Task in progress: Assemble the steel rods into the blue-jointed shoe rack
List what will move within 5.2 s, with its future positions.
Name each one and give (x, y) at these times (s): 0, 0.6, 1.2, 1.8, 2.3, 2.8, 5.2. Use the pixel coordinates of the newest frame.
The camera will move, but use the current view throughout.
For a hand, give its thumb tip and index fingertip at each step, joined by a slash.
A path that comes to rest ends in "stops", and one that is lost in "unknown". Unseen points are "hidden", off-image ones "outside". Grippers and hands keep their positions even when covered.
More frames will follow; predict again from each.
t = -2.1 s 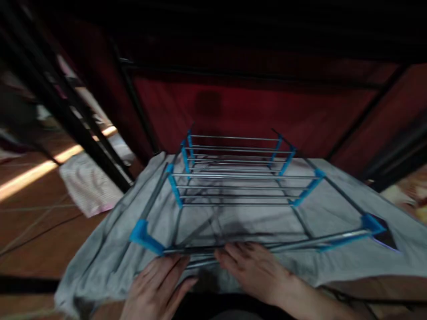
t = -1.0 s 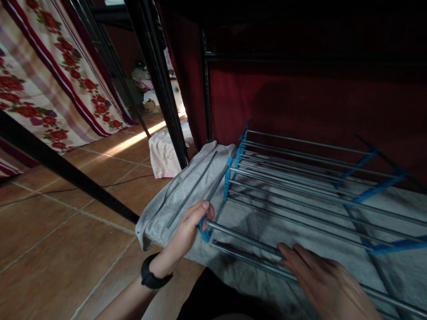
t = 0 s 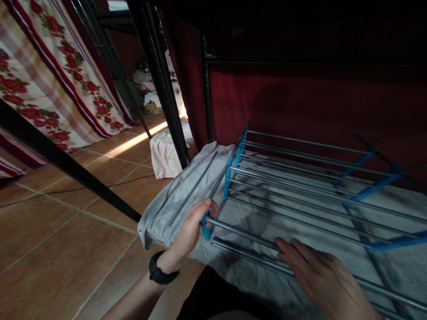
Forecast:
thin steel rod: (196, 184) (196, 184) (196, 184) (196, 184) (196, 184) (197, 182) (309, 273)
left hand: (209, 200)/(217, 214) (209, 201)/(219, 213) (208, 201)/(217, 213) (206, 203)/(217, 207) (176, 215)/(177, 214) (177, 215)/(178, 214) (206, 213)/(217, 227)
right hand: (290, 260)/(275, 243) (289, 261)/(274, 244) (285, 256)/(273, 242) (309, 265)/(289, 242) unknown

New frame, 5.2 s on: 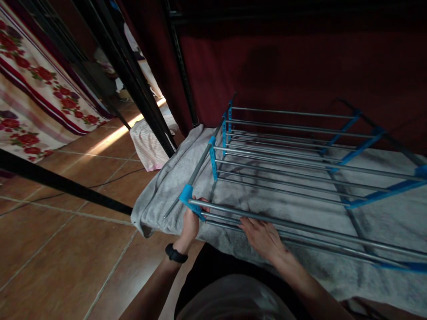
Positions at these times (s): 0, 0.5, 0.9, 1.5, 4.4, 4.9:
steel shoe rack with blue joints: (287, 173) (287, 174) (286, 173) (286, 173) (277, 164) (278, 164)
thin steel rod: (294, 235) (293, 234) (293, 234) (292, 235) (275, 232) (277, 232)
right hand: (242, 228)/(239, 224) (242, 227)/(240, 225) (242, 228)/(240, 225) (242, 228)/(239, 225) (247, 230)/(248, 227) (249, 231)/(250, 227)

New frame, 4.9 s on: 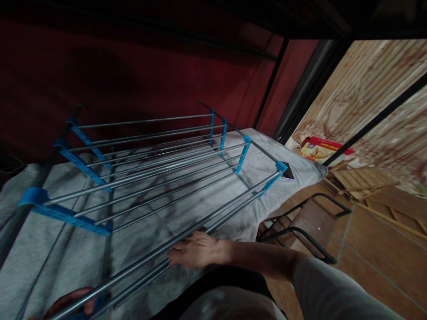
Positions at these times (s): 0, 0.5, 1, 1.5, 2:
steel shoe rack with blue joints: (170, 178) (182, 182) stops
thin steel rod: (198, 240) (209, 231) stops
right hand: (170, 269)/(173, 260) (177, 259)/(173, 255) stops

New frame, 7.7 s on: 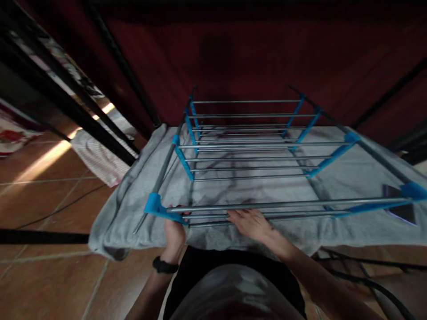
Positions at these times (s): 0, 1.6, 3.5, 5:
steel shoe rack with blue joints: (250, 162) (251, 162) (246, 157) (243, 155)
thin steel rod: (260, 213) (265, 216) (255, 214) (249, 209)
left hand: (171, 207)/(181, 213) (171, 209)/(182, 212) (234, 237)/(248, 226) (277, 213)/(285, 206)
right hand: (229, 220)/(227, 216) (230, 221)/(227, 217) (292, 224)/(283, 213) (341, 212)/(342, 206)

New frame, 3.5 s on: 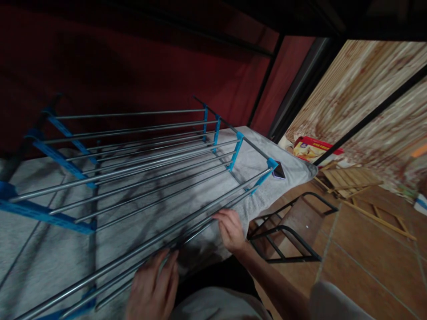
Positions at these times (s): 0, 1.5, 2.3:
left hand: (170, 278)/(182, 254) (211, 219)/(217, 208) (212, 217)/(217, 208)
right hand: (222, 224)/(213, 218) (253, 193)/(253, 188) unknown

